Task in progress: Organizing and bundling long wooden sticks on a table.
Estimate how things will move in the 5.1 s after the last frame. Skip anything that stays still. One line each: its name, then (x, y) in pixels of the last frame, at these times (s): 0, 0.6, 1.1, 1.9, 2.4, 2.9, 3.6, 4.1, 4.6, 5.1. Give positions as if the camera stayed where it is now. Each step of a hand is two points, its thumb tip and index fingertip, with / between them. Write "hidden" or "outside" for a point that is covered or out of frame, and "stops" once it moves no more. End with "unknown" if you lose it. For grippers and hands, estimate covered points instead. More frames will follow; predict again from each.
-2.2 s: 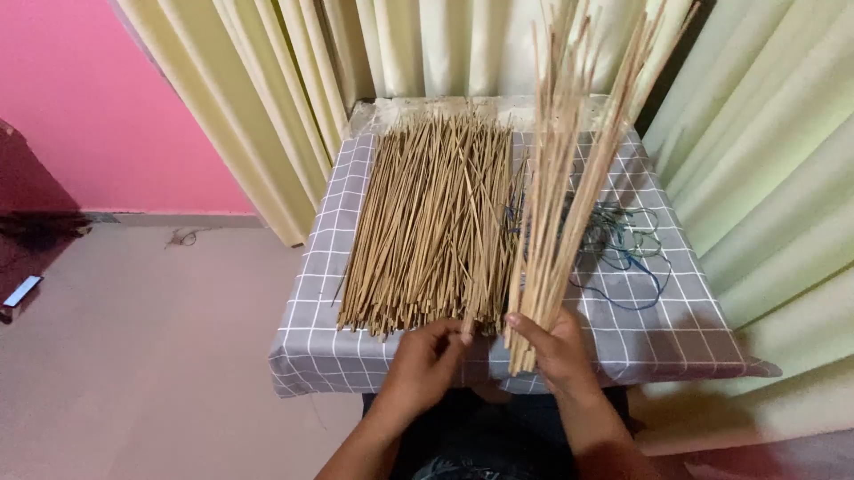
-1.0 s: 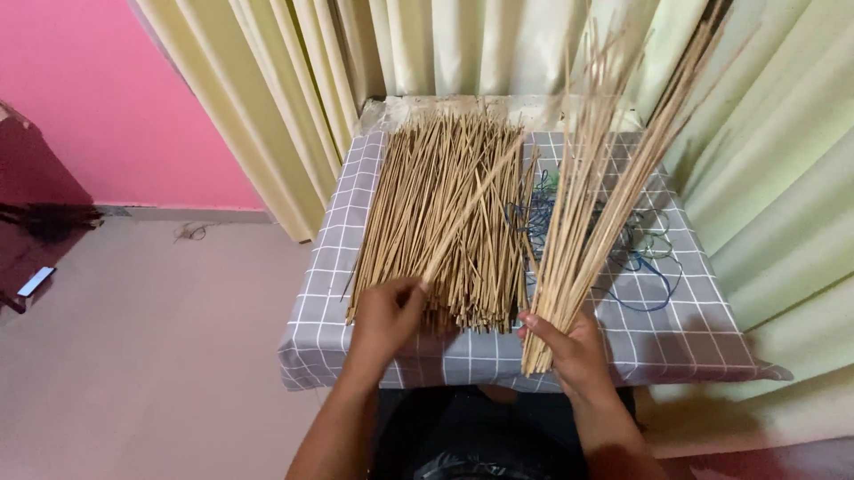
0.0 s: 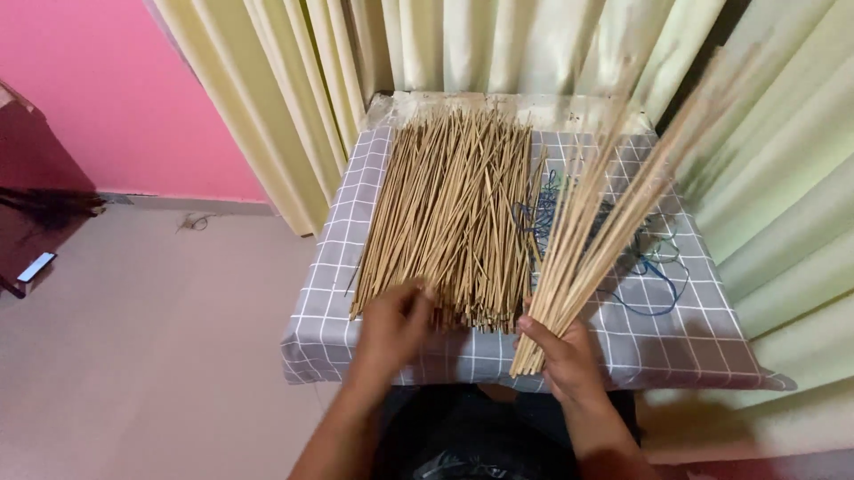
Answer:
bundle of long wooden sticks: (600, 227) (571, 223) (602, 225) (571, 217) (618, 217) (575, 228) (612, 226) (580, 226) (596, 255) (576, 260)
left hand: (431, 296)/(435, 283) (504, 355)/(503, 351) (436, 303)/(436, 298) (506, 368)/(495, 336) (400, 277)/(398, 266) (400, 282)/(396, 264) (397, 278)/(399, 269) (468, 331)/(478, 336) (403, 269)/(411, 275) (396, 264)/(395, 267)
right hand: (521, 322)/(528, 302) (502, 329)/(497, 315) (521, 323)/(525, 307) (495, 332)/(497, 317) (518, 328)/(522, 308) (498, 338)/(503, 313) (518, 327)/(522, 310) (501, 333)/(504, 323) (525, 326)/(526, 318) (515, 330)/(515, 323)

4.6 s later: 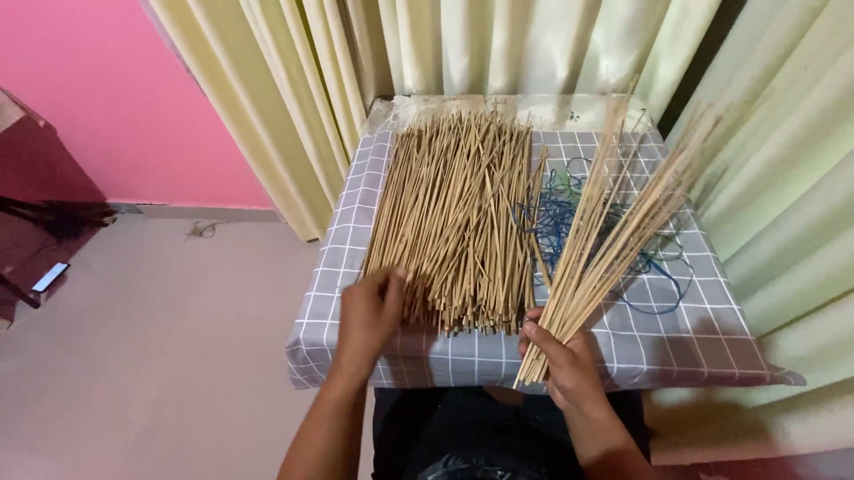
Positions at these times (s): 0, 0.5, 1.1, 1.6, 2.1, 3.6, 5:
bundle of long wooden sticks: (596, 253) (577, 258) (553, 228) (589, 229) (566, 237) (607, 245) (606, 242)
left hand: (403, 272)/(412, 278) (397, 267)/(396, 270) (486, 362)/(493, 362) (397, 265)/(394, 271) (490, 357)/(497, 340) (355, 289)/(358, 302) (359, 276)/(363, 277)
right hand: (527, 326)/(528, 318) (518, 330)/(517, 323) (498, 343)/(496, 335) (512, 334)/(510, 326) (494, 348)/(492, 330) (527, 335)/(524, 328) (519, 339)/(516, 329)

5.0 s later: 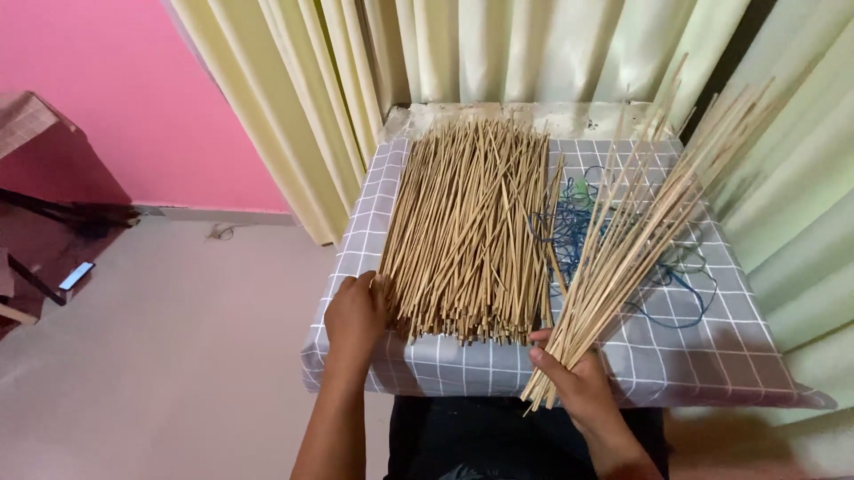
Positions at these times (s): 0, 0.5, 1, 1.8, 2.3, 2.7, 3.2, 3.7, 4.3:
bundle of long wooden sticks: (624, 253) (593, 243) (640, 255) (654, 248) (609, 244) (634, 246) (584, 257) (624, 276) (603, 265)
thin wooden stick: hidden (555, 242) (544, 214) (395, 212) hidden hidden hidden hidden hidden
left hand: (374, 283)/(378, 284) (514, 383)/(514, 376) (477, 358)/(479, 358) (378, 281)/(379, 289) (491, 383)/(500, 388) (359, 276)/(365, 291) (468, 349)/(478, 351) (429, 319)/(436, 321) (398, 304)/(406, 305)
right hand: (534, 350)/(531, 339) (516, 359)/(511, 335) (535, 348)/(532, 336) (558, 336)/(553, 333) (533, 344)/(522, 331) (560, 330)/(559, 315) (520, 349)/(516, 339) (543, 341)/(543, 330) (527, 349)/(527, 334)

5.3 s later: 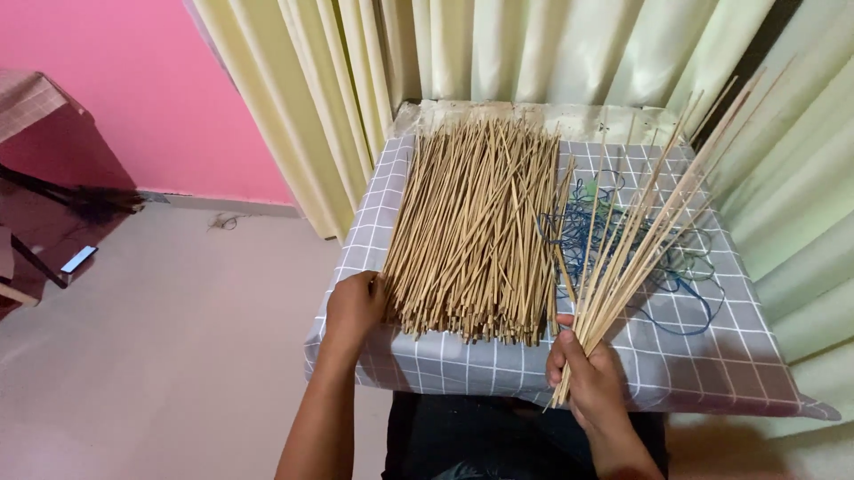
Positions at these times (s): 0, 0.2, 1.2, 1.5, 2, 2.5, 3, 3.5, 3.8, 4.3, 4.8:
bundle of long wooden sticks: (627, 267) (634, 270) (601, 253) (641, 264) (639, 247) (597, 246) (640, 255) (606, 253) (604, 250) (618, 258) (582, 256)
left hand: (376, 279)/(378, 300) (385, 279)/(386, 283) (535, 370)/(526, 395) (466, 333)/(476, 336) (371, 286)/(365, 308) (524, 386)/(515, 396) (369, 275)/(376, 284) (429, 308)/(427, 320) (512, 389)/(524, 391) (375, 265)/(376, 280) (534, 407)/(526, 406)
right hand: (567, 331)/(557, 318) (561, 330)/(555, 346) (539, 348)/(525, 344) (570, 341)/(558, 350) (564, 334)/(556, 345) (529, 344)/(531, 367) (564, 335)/(556, 350) (539, 349)/(538, 360) (533, 346)/(518, 345) (556, 336)/(542, 343) (532, 339)/(514, 348)

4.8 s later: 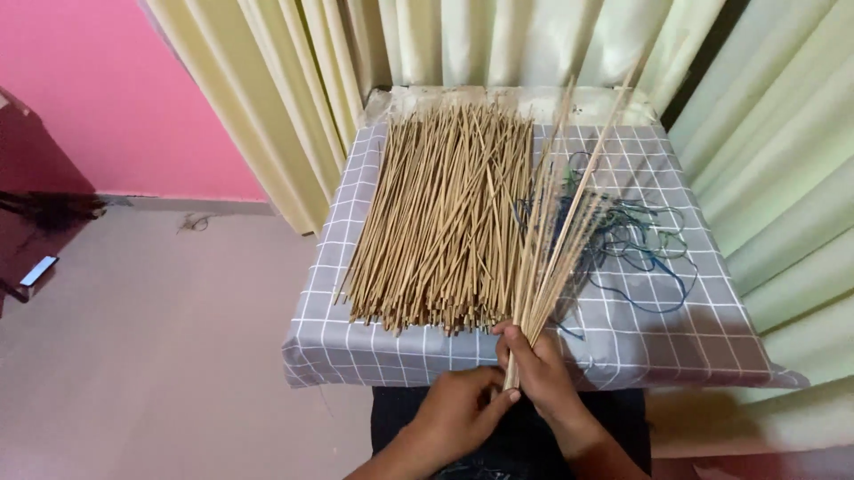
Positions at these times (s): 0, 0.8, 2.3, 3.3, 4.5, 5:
bundle of long wooden sticks: (558, 240) (610, 233) (599, 245) (587, 255) (686, 238) (648, 239)
thin wooden stick: hidden hidden hidden hidden (270, 181) (367, 195)
left hand: (516, 396)/(509, 395) (352, 270)/(362, 283) (412, 304)/(424, 310) (517, 401)/(501, 421) (207, 354)/(221, 340) (336, 270)/(324, 299)
right hand: (512, 326)/(494, 337) (543, 323)/(531, 327) (547, 320)/(528, 312) (537, 321)/(521, 328) (631, 283)/(618, 296) (588, 309)/(573, 324)

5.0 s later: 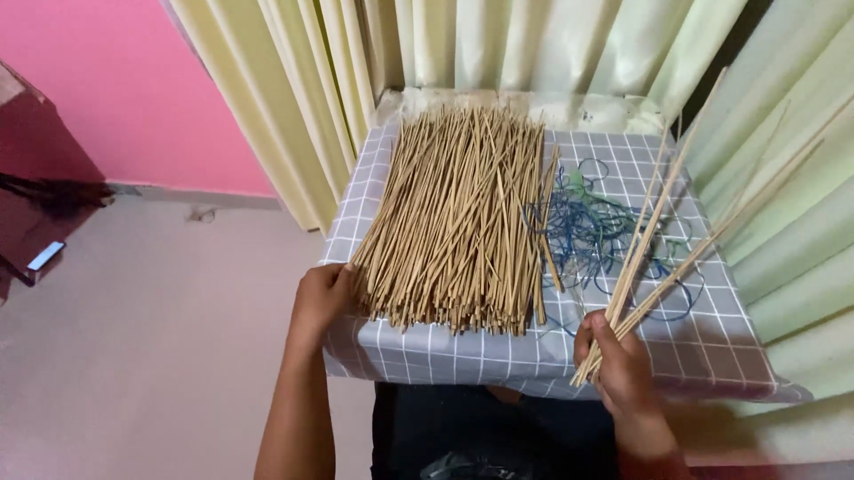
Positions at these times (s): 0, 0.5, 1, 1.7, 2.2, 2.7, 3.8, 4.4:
bundle of long wooden sticks: (660, 247) (656, 242) (656, 244) (637, 248) (580, 246) (591, 235) (583, 234) (616, 240)
left hand: (348, 266)/(335, 294) (354, 270)/(359, 278) (346, 258)/(351, 259) (401, 273)/(405, 273) (519, 384)/(517, 368) (490, 383)/(502, 381) (508, 387)/(523, 371) (357, 273)/(359, 262)
right hand: (598, 315)/(582, 329) (594, 318)/(578, 333) (592, 318)/(577, 331) (582, 323)/(566, 336) (521, 347)/(500, 346) (527, 350)/(525, 389) (526, 351)/(518, 370) (577, 332)/(553, 330)

